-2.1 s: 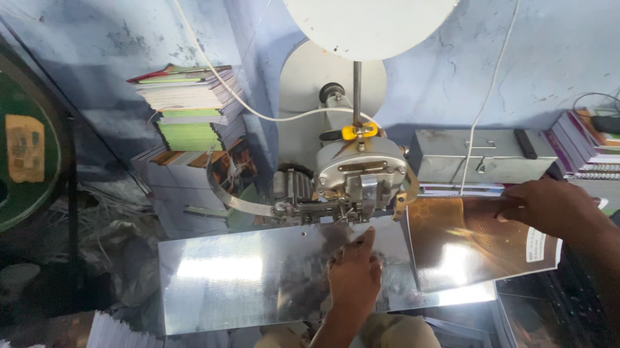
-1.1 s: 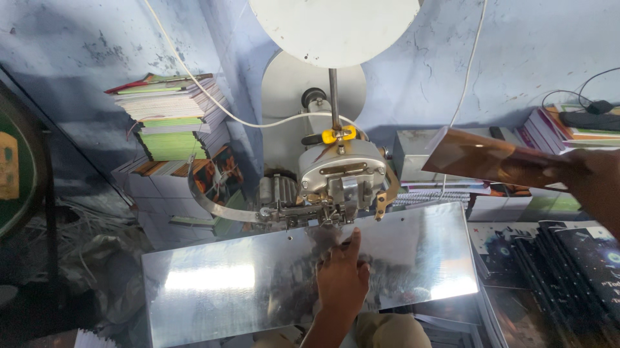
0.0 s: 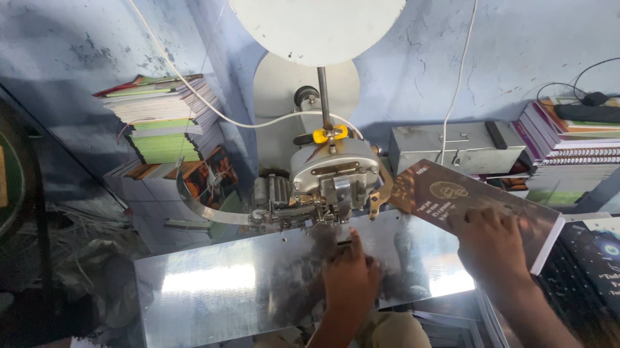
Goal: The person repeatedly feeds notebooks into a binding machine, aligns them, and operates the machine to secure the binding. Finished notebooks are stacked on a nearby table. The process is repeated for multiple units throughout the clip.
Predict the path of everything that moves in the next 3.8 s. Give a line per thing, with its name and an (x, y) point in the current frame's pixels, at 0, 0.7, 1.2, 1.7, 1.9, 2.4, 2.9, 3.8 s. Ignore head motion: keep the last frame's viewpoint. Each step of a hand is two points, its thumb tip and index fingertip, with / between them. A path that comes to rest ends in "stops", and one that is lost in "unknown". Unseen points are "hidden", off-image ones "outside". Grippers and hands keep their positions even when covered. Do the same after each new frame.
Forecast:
brown notebook with brain cover: (475, 211) (466, 210) (464, 207) (467, 215) (466, 218) (467, 221) (483, 228) (566, 253)
left hand: (375, 265)/(350, 229) (416, 220)/(425, 235) (417, 219)/(428, 230) (417, 219)/(429, 227) (418, 217)/(427, 231) (419, 219)/(429, 232) (432, 224)/(432, 238) (432, 227)/(435, 235)
right hand: (468, 238)/(457, 217) (440, 238)/(443, 216) (434, 249)/(439, 216) (485, 259)/(489, 241) (502, 255)/(512, 237) (520, 267)/(508, 258) (531, 289)/(524, 278) (607, 325)/(604, 318)

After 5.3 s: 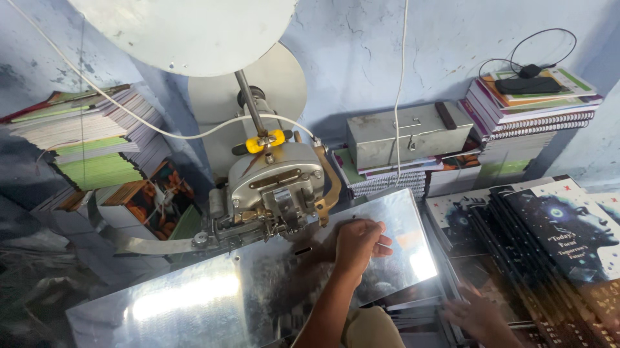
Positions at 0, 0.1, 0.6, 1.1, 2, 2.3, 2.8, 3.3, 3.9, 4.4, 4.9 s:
left hand: (381, 225)/(384, 232) (380, 225)/(385, 231) (379, 226)/(383, 233) (380, 227)/(384, 234) (369, 230)/(377, 233) (366, 234)/(373, 237) (344, 244)/(350, 246) (318, 251)/(325, 254) (262, 271)/(257, 284) (249, 282)/(228, 285) (244, 286)/(213, 276)
right hand: (459, 285)/(451, 285) (468, 277)/(459, 280) (483, 228)/(481, 224) (406, 218)/(404, 203) (365, 220)/(369, 200) (359, 221)/(369, 200) (354, 224)/(369, 202) (351, 223)/(367, 202) (354, 225)/(369, 203) (356, 226)/(371, 204) (353, 243)/(366, 210)

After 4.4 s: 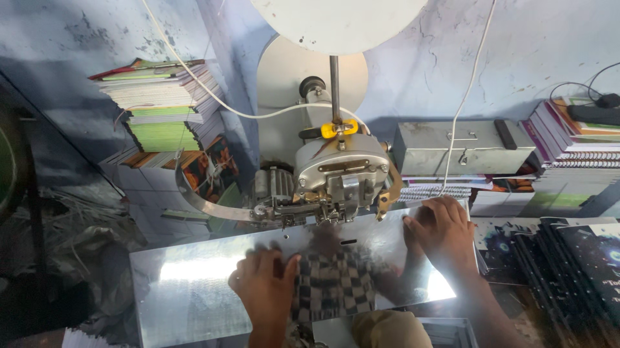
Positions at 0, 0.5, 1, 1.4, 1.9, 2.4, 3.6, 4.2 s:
left hand: (298, 260)/(278, 258) (292, 262)/(266, 247) (280, 266)/(266, 248) (270, 274)/(265, 251) (269, 275)/(264, 253) (255, 280)/(247, 258) (201, 277)/(181, 260) (121, 291)/(85, 271)
right hand: (408, 224)/(426, 205) (403, 240)/(422, 209) (371, 265)/(365, 238) (334, 275)/(317, 253) (310, 270)/(294, 245) (276, 272)/(270, 240) (257, 264)/(257, 229) (258, 265)/(260, 230)

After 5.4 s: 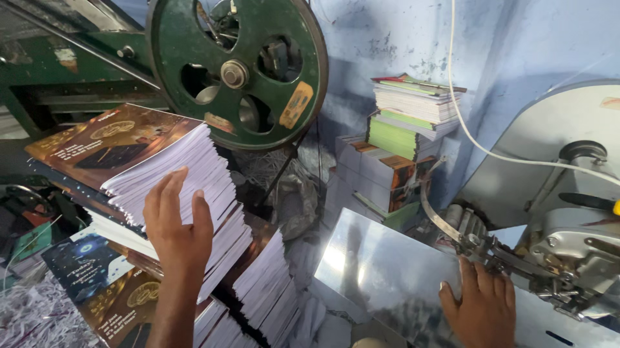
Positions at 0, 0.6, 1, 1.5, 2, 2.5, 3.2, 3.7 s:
brown notebook with brain cover: (114, 143) (114, 143) (114, 143) (119, 145) (134, 156) (153, 164) (157, 174) (172, 182)
left hand: (198, 194)/(184, 171) (143, 188)/(119, 164) (142, 194)/(89, 149) (143, 196)/(118, 167) (128, 207)/(134, 182) (142, 211)/(153, 191) (180, 232)/(189, 211) (193, 239)/(203, 214)
right hand: (445, 284)/(464, 257) (445, 284)/(465, 258) (445, 284)/(465, 257) (448, 285)/(467, 256) (444, 285)/(464, 256) (435, 284)/(460, 258) (284, 243)/(288, 227) (237, 216)/(221, 224)

